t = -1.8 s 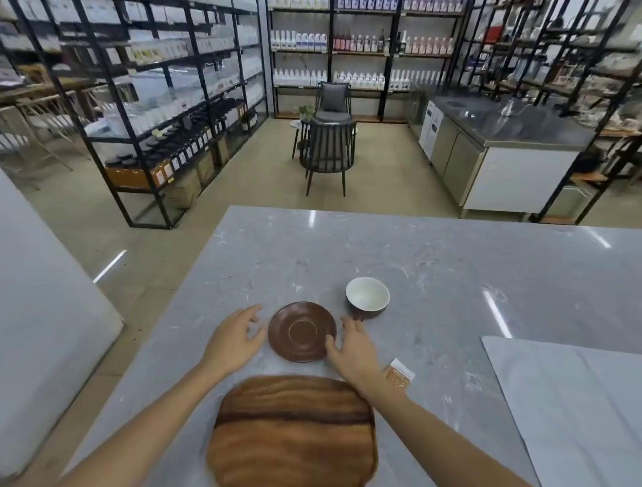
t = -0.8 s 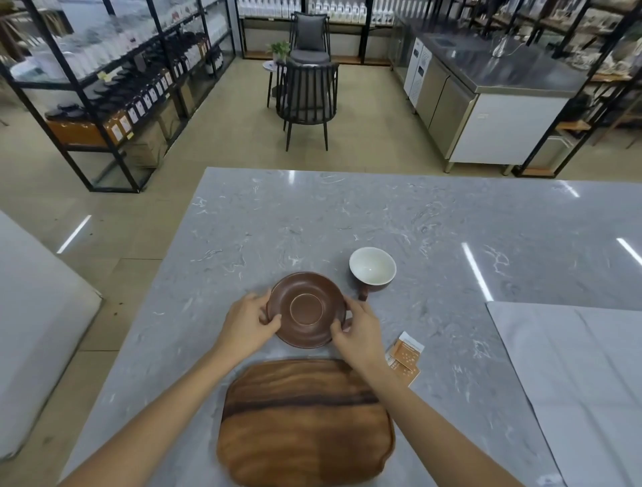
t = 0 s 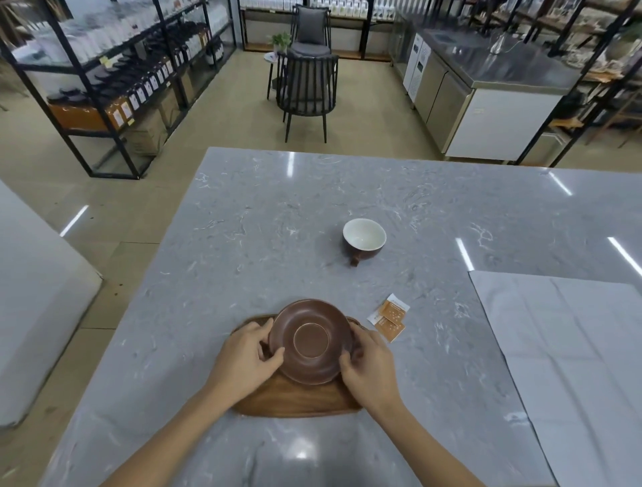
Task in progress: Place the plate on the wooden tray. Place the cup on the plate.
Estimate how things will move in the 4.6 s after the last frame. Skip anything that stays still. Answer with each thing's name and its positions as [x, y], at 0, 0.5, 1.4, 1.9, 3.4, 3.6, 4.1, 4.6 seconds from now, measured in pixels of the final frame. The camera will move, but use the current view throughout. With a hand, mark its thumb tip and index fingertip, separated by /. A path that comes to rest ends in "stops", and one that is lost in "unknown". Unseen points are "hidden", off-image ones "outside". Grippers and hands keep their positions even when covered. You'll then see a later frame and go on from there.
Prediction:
brown ceramic saucer: [311, 340] [310, 357] [309, 368] stops
brown cup with white interior: [364, 238] [364, 238] [364, 238] [364, 238] [330, 280] [322, 303] [314, 338] [314, 347]
left hand: [285, 347]/[277, 313] [282, 362]/[269, 326] [291, 298]/[291, 272] [336, 254]/[339, 214] [324, 310]/[321, 256] [313, 335]/[312, 277] [304, 375]/[302, 310] [305, 385]/[305, 318]
right hand: [347, 353]/[344, 320] [344, 366]/[346, 336] [370, 300]/[379, 283] [352, 264]/[361, 266] [337, 322]/[340, 325] [332, 349]/[334, 353] [322, 388]/[325, 391] [321, 397]/[324, 402]

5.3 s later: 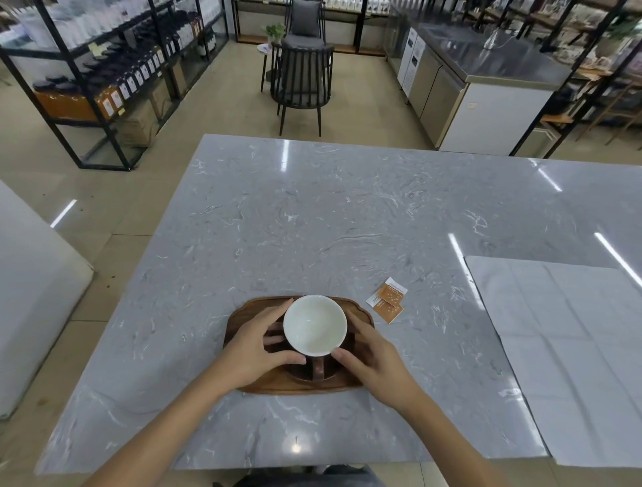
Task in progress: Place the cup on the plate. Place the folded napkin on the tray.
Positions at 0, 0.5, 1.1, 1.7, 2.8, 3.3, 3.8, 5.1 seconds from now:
white cloth napkin: [570, 349] [570, 349] [570, 349] [570, 349] [570, 349] [556, 353] [561, 356] outside
left hand: [307, 361]/[300, 298] [307, 363]/[298, 298] [338, 300]/[340, 269] [535, 423]/[526, 379] [547, 441]/[528, 444] [473, 346]/[465, 335] [471, 344]/[473, 346] outside
right hand: [334, 350]/[339, 309] [334, 347]/[336, 311] [369, 341]/[365, 316] [555, 409]/[537, 368] outside/[605, 406] [641, 361]/[632, 342] outside outside

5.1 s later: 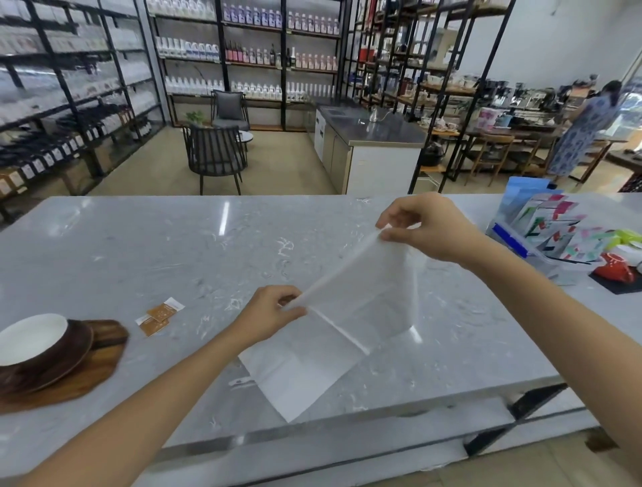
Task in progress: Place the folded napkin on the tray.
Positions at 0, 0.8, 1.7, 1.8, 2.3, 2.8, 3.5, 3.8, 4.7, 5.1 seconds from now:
white cloth napkin: [341, 321] [335, 320] [271, 294] [269, 279] [262, 265] [266, 291] [303, 283] [279, 261] [264, 280] [265, 307]
left hand: [306, 309]/[304, 309] [313, 244]/[324, 200] [150, 209]/[158, 203] [139, 201]/[139, 194] [192, 149]/[194, 165] [271, 175]/[305, 174] [234, 202]/[225, 200] [213, 178]/[203, 154] [163, 138]/[168, 124] [221, 216]/[222, 212]
right hand: [383, 233]/[380, 228] [331, 215]/[291, 202] [370, 206]/[372, 217] [378, 187]/[382, 203] [331, 142]/[334, 155] [263, 140]/[263, 166] [330, 140]/[326, 129] [348, 144]/[348, 130] [342, 131]/[343, 116] [302, 213]/[303, 209]

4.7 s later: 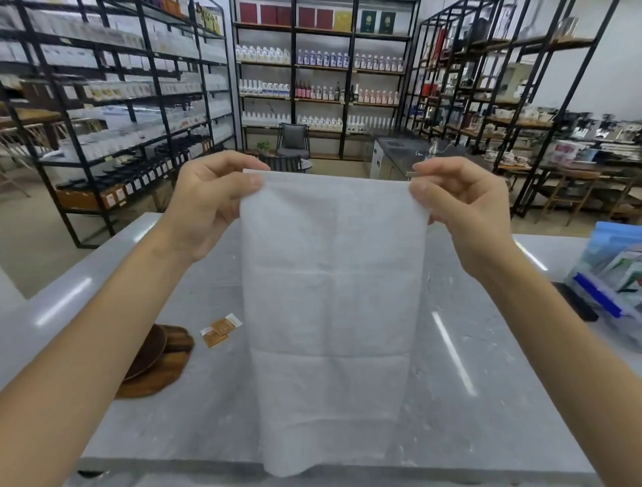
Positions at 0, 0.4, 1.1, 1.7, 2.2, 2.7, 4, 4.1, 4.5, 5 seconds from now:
white cloth napkin: [331, 316] [319, 340] [320, 321] [314, 336] [317, 361] [323, 369] [312, 379] [311, 385] [313, 388] [316, 388]
left hand: [258, 182]/[266, 173] [286, 244]/[287, 241] [291, 248]/[289, 242] [300, 364]/[299, 341] [286, 321]/[289, 314] [287, 291]/[289, 284] [259, 387]/[270, 378] [257, 413]/[269, 406] [264, 446]/[272, 434] [268, 440]/[278, 439]
right hand: [417, 182]/[418, 168] [361, 247]/[362, 243] [348, 256]/[353, 246] [326, 347]/[331, 327] [339, 319]/[340, 313] [340, 298]/[342, 287] [358, 392]/[356, 384] [358, 417]/[354, 408] [361, 434]/[355, 426] [373, 448]/[364, 433]

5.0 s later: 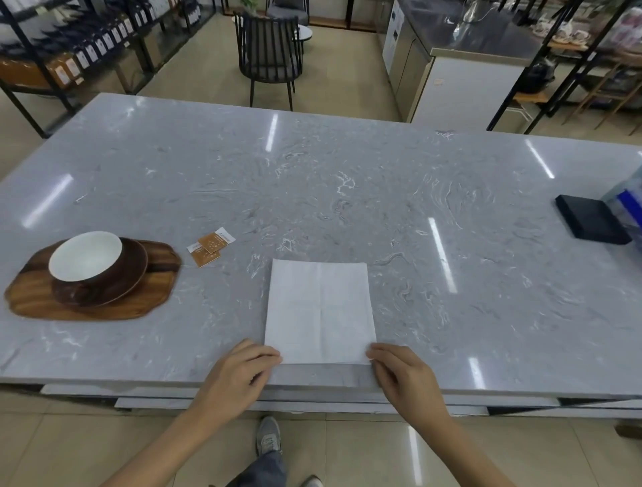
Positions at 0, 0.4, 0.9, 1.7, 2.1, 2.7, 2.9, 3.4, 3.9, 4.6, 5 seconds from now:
white cloth napkin: [320, 311] [320, 312] [320, 312] [319, 312] [314, 306] [296, 292] [298, 297] [296, 296] [297, 300] stops
left hand: [271, 368]/[281, 364] [300, 303]/[299, 280] [299, 297]/[284, 269] [310, 294]/[311, 261] [291, 270]/[288, 264] [264, 275]/[275, 266] [248, 313]/[268, 297] [241, 307]/[260, 300] [253, 325]/[264, 322] [288, 312]/[287, 281] [276, 317]/[269, 280]
right hand: [378, 370]/[370, 357] [348, 297]/[351, 277] [348, 289]/[357, 265] [368, 342]/[381, 325] [342, 269]/[348, 244] [349, 281]/[341, 277] [354, 317]/[339, 312] [348, 325]/[339, 316] [356, 332]/[348, 327] [330, 305]/[333, 279] [334, 308]/[345, 279]

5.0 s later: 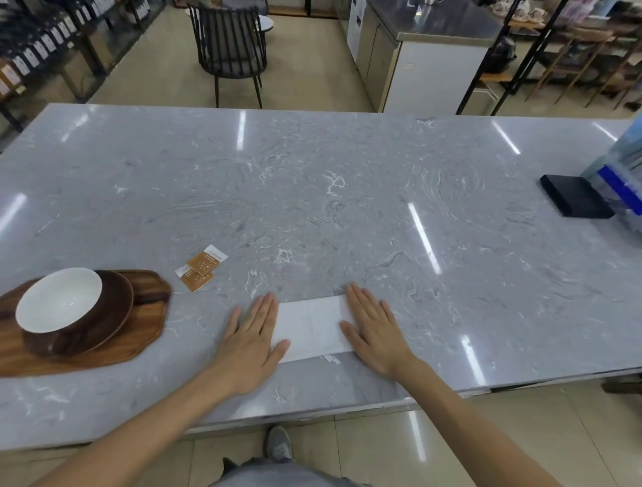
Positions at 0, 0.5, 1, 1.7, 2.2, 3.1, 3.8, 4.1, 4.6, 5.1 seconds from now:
white cloth napkin: [312, 328] [312, 328] [309, 327] [304, 326] [337, 338] [319, 271] [307, 317] [311, 327] [306, 323] [313, 323]
left hand: [285, 338]/[272, 298] [359, 362]/[351, 337] [350, 361]/[346, 342] [325, 338]/[349, 314] [321, 309]/[327, 263] [300, 287]/[301, 281] [297, 337]/[302, 330] [301, 326]/[300, 321] [292, 305]/[291, 292] [303, 311]/[298, 286]
right hand: [345, 320]/[351, 287] [373, 349]/[369, 339] [368, 340]/[357, 338] [366, 345]/[372, 303] [353, 286]/[353, 286] [337, 284]/[337, 276] [336, 346]/[324, 336] [330, 338]/[338, 349] [333, 323]/[335, 314] [327, 315]/[328, 294]

